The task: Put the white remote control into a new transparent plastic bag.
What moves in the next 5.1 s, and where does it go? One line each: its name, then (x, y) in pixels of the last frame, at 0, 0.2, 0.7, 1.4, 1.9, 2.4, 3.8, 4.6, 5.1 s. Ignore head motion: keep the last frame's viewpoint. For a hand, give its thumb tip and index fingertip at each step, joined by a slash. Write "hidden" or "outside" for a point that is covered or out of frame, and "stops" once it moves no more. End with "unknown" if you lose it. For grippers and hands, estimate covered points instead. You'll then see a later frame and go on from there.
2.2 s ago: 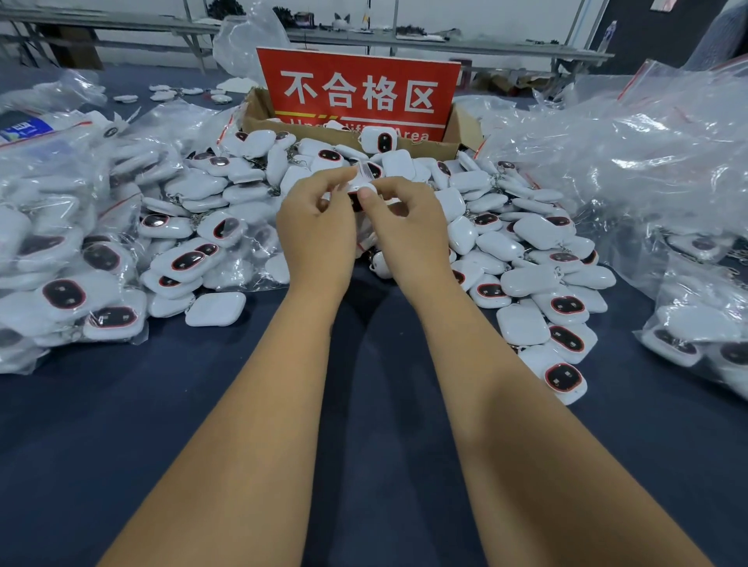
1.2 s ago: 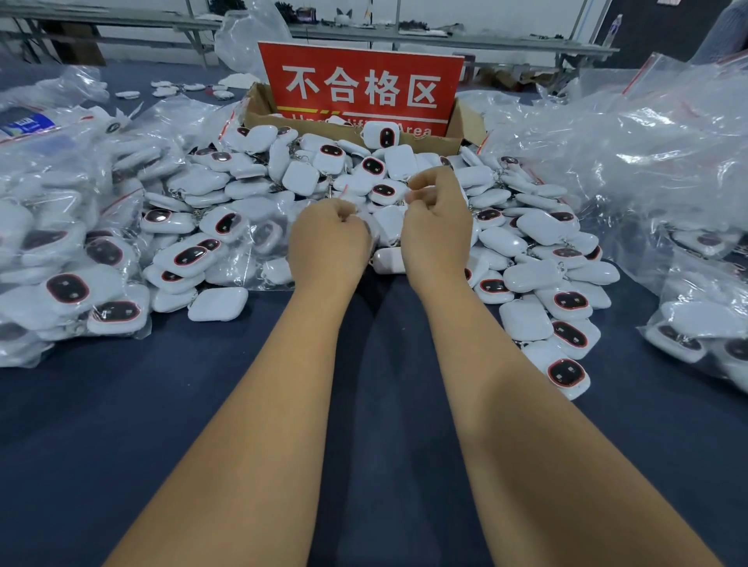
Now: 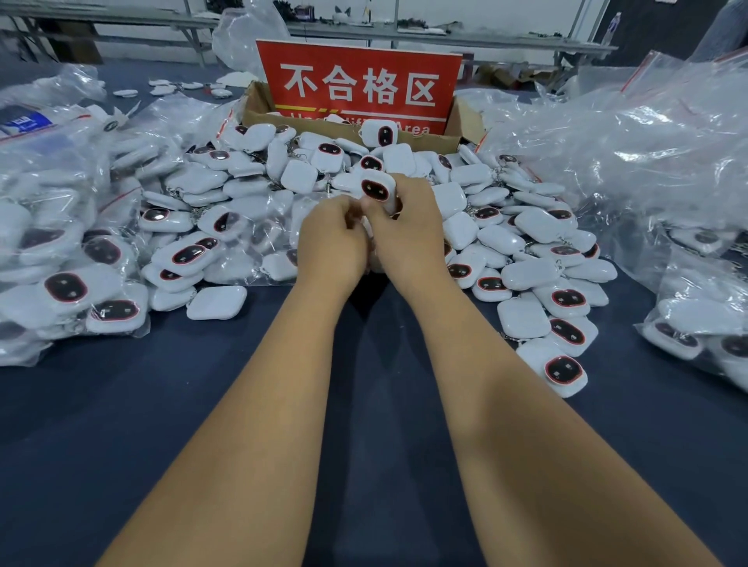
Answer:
white keychain remote control: hidden hidden hidden hidden hidden hidden (370, 229) (376, 207) (381, 192)
left hand: (349, 223)/(370, 225) (333, 207)/(353, 195) (354, 200)/(367, 205) (361, 201)/(374, 192) (369, 200)/(378, 196) (369, 202)/(377, 195) (311, 180)/(331, 156) (347, 223)/(376, 203) (349, 204)/(370, 190)
right hand: (365, 199)/(367, 189) (369, 203)/(369, 172) (373, 209)/(362, 174) (372, 207)/(361, 177) (375, 211)/(362, 188) (379, 214)/(364, 185) (393, 193)/(376, 180) (391, 207)/(384, 215) (375, 207)/(386, 188)

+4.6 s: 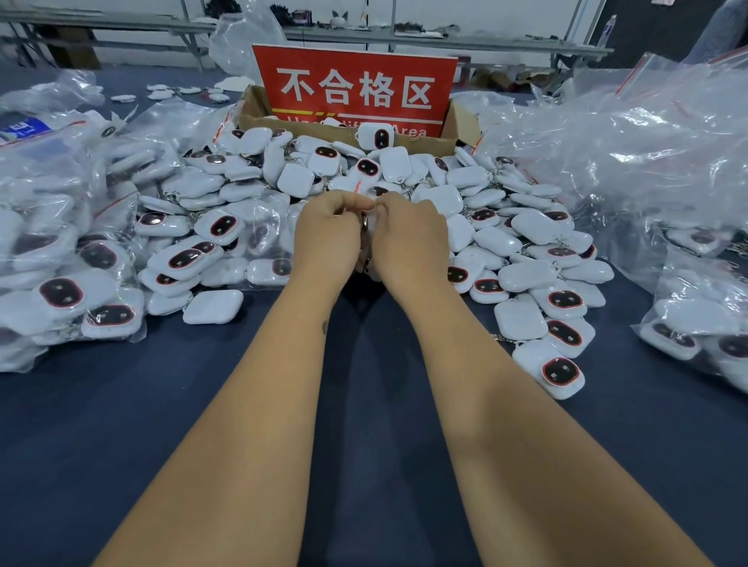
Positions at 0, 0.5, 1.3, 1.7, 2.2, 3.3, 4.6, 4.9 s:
clear zip bag with red strip: (269, 238) (263, 243) (267, 243) (268, 242) (267, 242) (265, 241) (281, 170) (251, 237)
white keychain remote control: (373, 209) (377, 194) (370, 200) (370, 199) (369, 200) (376, 188) hidden hidden
left hand: (343, 226)/(372, 206) (346, 207)/(366, 193) (357, 204)/(372, 207) (359, 211)/(373, 206) (360, 209)/(373, 199) (348, 201)/(363, 206) (260, 173)/(268, 135) (304, 172)/(329, 150)
right hand: (388, 209)/(380, 217) (371, 209)/(382, 190) (366, 225)/(361, 186) (369, 212)/(359, 190) (370, 216)/(358, 193) (379, 182)/(378, 173) (416, 191)/(403, 173) (386, 231)/(387, 205)

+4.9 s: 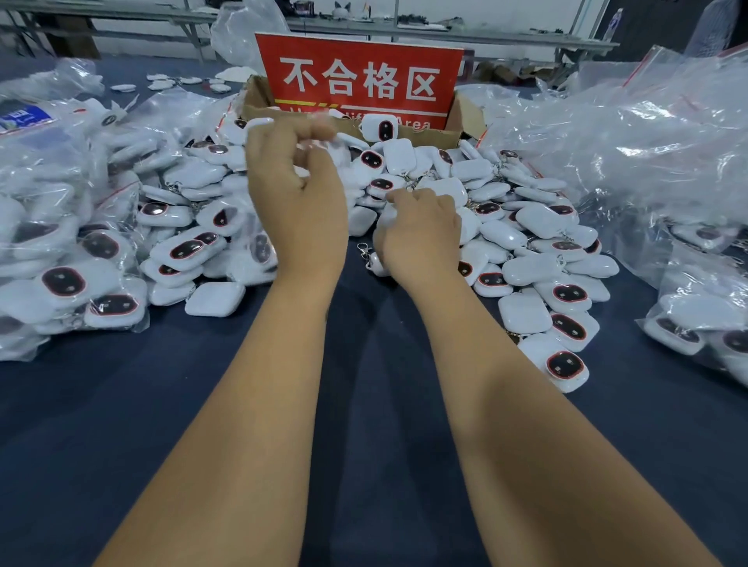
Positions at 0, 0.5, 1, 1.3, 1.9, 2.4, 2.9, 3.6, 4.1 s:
clear zip bag with red strip: (255, 228) (282, 238) (267, 238) stops
white keychain remote control: (386, 217) (385, 208) (384, 198) (378, 201) (376, 190) (374, 190) (378, 190) (377, 191) (378, 198)
left hand: (308, 163)/(334, 140) (362, 217)/(392, 202) (360, 197)/(371, 207) (359, 188)/(369, 211) (369, 192)/(382, 192) (368, 196)/(381, 191) (374, 191)/(383, 184) (372, 191)/(381, 192) (358, 191)/(373, 199)
right hand: (389, 224)/(390, 198) (391, 238)/(385, 223) (403, 167)/(383, 172) (387, 169)/(377, 177) (375, 216)/(364, 172) (373, 215)/(363, 172) (384, 198)/(368, 175) (384, 204)/(366, 176) (383, 196)/(370, 174)

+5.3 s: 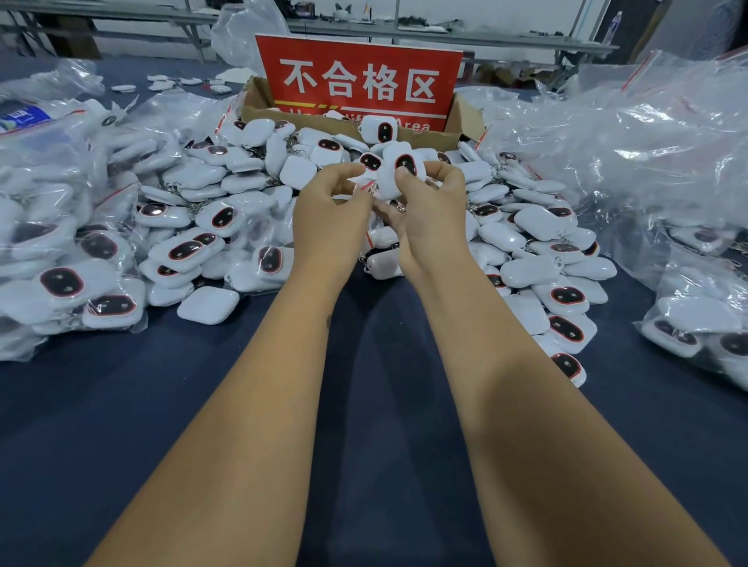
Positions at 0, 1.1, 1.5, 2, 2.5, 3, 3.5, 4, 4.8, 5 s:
clear zip bag with red strip: (270, 238) (394, 216) (345, 211) (283, 226) (272, 231) (278, 232) stops
white keychain remote control: hidden hidden hidden hidden hidden (396, 181) (391, 179) (375, 192) stops
left hand: (363, 189)/(366, 162) (341, 199)/(340, 162) (252, 172)/(248, 137) (342, 196)/(337, 168) (338, 219)/(354, 195) (347, 221)/(364, 190) (375, 215)/(394, 184) (364, 205)/(374, 204) (367, 206)/(370, 211) (366, 197)/(371, 207)
right hand: (395, 175)/(414, 169) (450, 148)/(435, 149) (383, 185)/(383, 198) (424, 160)/(398, 167) (394, 241)/(376, 222) (406, 181)/(394, 180) (386, 199)/(389, 179) (373, 216)/(376, 182) (378, 201)/(366, 191) (377, 202)/(366, 192)

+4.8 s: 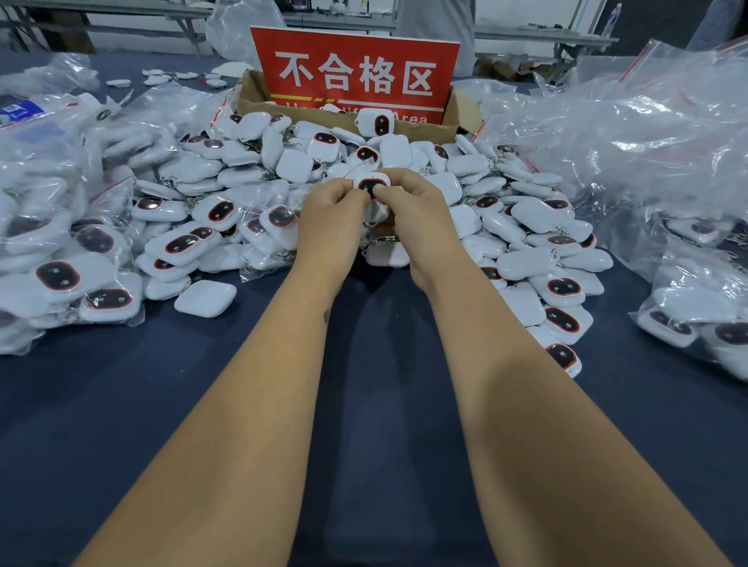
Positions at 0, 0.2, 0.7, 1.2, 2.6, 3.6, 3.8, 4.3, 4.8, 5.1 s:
clear zip bag with red strip: (276, 226) (275, 226) (275, 227) (275, 226) (286, 230) (261, 230) (257, 230) (246, 231) (264, 230) (263, 229)
white keychain remote control: (372, 187) (372, 186) (368, 189) (401, 146) hidden hidden hidden hidden hidden hidden
white keychain remote control: (388, 254) (388, 254) (388, 254) (388, 254) hidden (373, 187) (368, 199) (366, 196) (397, 188) (370, 197)
left hand: (365, 198)/(368, 204) (364, 190)/(369, 199) (361, 190)/(368, 193) (353, 201)/(335, 151) (367, 199)/(390, 183) (336, 206)/(365, 183) (320, 201)/(343, 174) (321, 194)/(337, 163) (330, 206)/(362, 183) (350, 196)/(381, 192)
right hand: (376, 193)/(364, 184) (375, 195)/(364, 184) (373, 206)/(357, 188) (400, 159)/(409, 147) (370, 231)/(382, 221) (367, 174)/(358, 178) (360, 186)/(364, 187) (349, 208)/(350, 189) (390, 204)/(400, 176) (367, 221)/(361, 177)

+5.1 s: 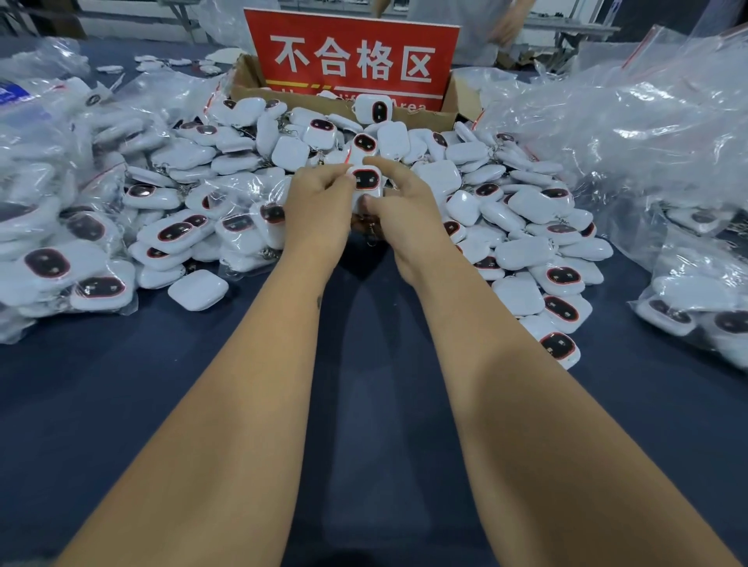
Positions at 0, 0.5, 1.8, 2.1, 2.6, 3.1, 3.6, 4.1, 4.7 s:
clear zip bag with red strip: (257, 219) (258, 218) (257, 218) (257, 219) (258, 218) (253, 218) (257, 219) (267, 215) (200, 5)
white keychain remote control: (366, 185) (367, 182) (365, 181) (366, 182) (401, 146) (364, 167) hidden hidden hidden
left hand: (346, 185)/(378, 181) (354, 184)/(369, 189) (355, 188)/(360, 203) (355, 182)/(365, 198) (352, 183)/(360, 183) (342, 160)/(357, 166) (358, 148)/(365, 144) (348, 169)/(364, 179) outside
right hand: (363, 211)/(358, 166) (366, 207)/(358, 170) (370, 194)/(357, 177) (371, 198)/(359, 179) (398, 154)/(393, 152) (355, 177)/(365, 175) (361, 207)/(342, 205) (382, 194)/(393, 152) (319, 115)/(314, 76)

